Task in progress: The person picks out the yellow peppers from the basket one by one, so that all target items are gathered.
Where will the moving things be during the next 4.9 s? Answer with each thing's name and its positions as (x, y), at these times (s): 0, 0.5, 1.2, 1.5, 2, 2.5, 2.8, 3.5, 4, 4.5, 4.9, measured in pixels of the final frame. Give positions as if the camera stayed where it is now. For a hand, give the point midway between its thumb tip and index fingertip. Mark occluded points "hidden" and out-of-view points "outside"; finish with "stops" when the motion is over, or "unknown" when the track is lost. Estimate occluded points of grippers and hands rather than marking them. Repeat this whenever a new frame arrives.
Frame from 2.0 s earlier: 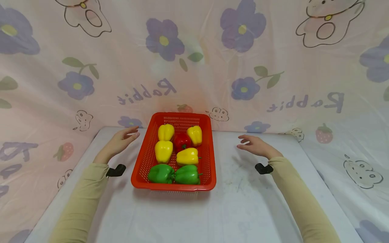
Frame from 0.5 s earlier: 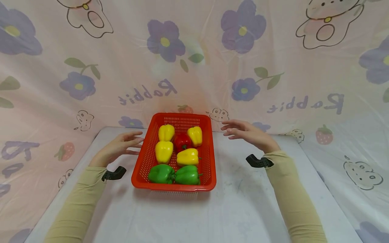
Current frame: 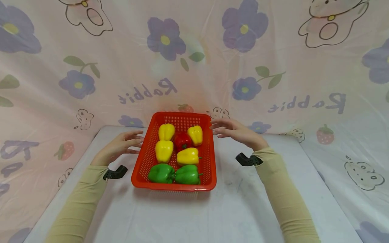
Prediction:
right hand: (215, 128) (206, 131) (196, 135) (192, 138) (187, 141) (186, 145) (185, 146) (185, 147) (186, 149) (187, 152) (188, 152)

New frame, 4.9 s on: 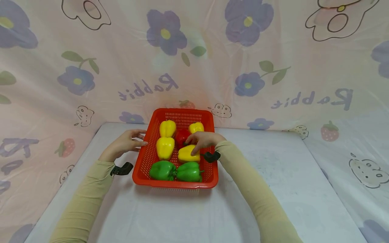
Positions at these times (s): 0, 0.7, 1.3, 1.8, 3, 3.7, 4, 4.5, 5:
yellow bell pepper: (189, 153) (189, 153) (186, 154) (185, 154) (187, 152) (193, 141) (201, 135) (215, 134) (223, 134)
right hand: (190, 150) (192, 150) (192, 151) (191, 151) (190, 148) (195, 135) (206, 130) (218, 127) (227, 128)

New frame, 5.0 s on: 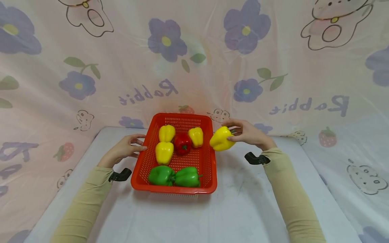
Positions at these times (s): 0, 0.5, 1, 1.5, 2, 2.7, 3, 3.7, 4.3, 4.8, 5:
yellow bell pepper: (222, 138) (233, 141) (236, 145) (235, 149) (233, 148) (231, 147) (231, 146) (230, 145) (228, 142) (224, 142) (224, 141)
right hand: (226, 133) (237, 135) (239, 138) (237, 142) (236, 142) (234, 140) (235, 140) (236, 139) (234, 137) stops

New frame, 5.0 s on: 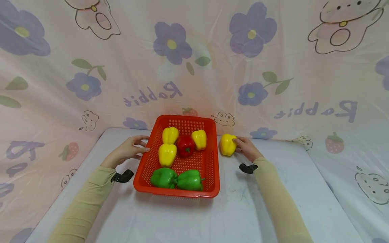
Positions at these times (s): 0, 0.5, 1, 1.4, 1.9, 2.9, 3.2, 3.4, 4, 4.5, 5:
right hand: (235, 139) (236, 138) (238, 131) (236, 121) (224, 118) (193, 127) (184, 132) (180, 136) (173, 140) (170, 141) (169, 140)

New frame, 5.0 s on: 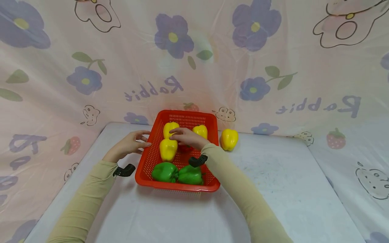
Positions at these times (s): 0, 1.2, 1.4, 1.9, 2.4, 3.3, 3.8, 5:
right hand: (170, 136) (169, 137) (169, 137) (167, 138) (167, 142) (168, 147) stops

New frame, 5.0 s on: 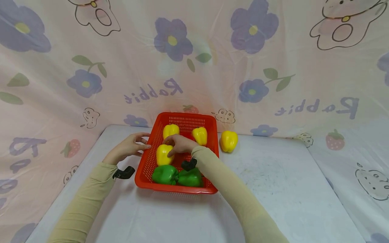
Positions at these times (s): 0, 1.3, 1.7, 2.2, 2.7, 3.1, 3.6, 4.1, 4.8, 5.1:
yellow bell pepper: (165, 155) (178, 144) (189, 140) (207, 136) (230, 136) (242, 141) (248, 150) (247, 155) (249, 151) (249, 148)
right hand: (166, 150) (180, 138) (191, 134) (210, 130) (235, 130) (246, 136) (252, 145) (252, 150) (256, 145) (255, 143)

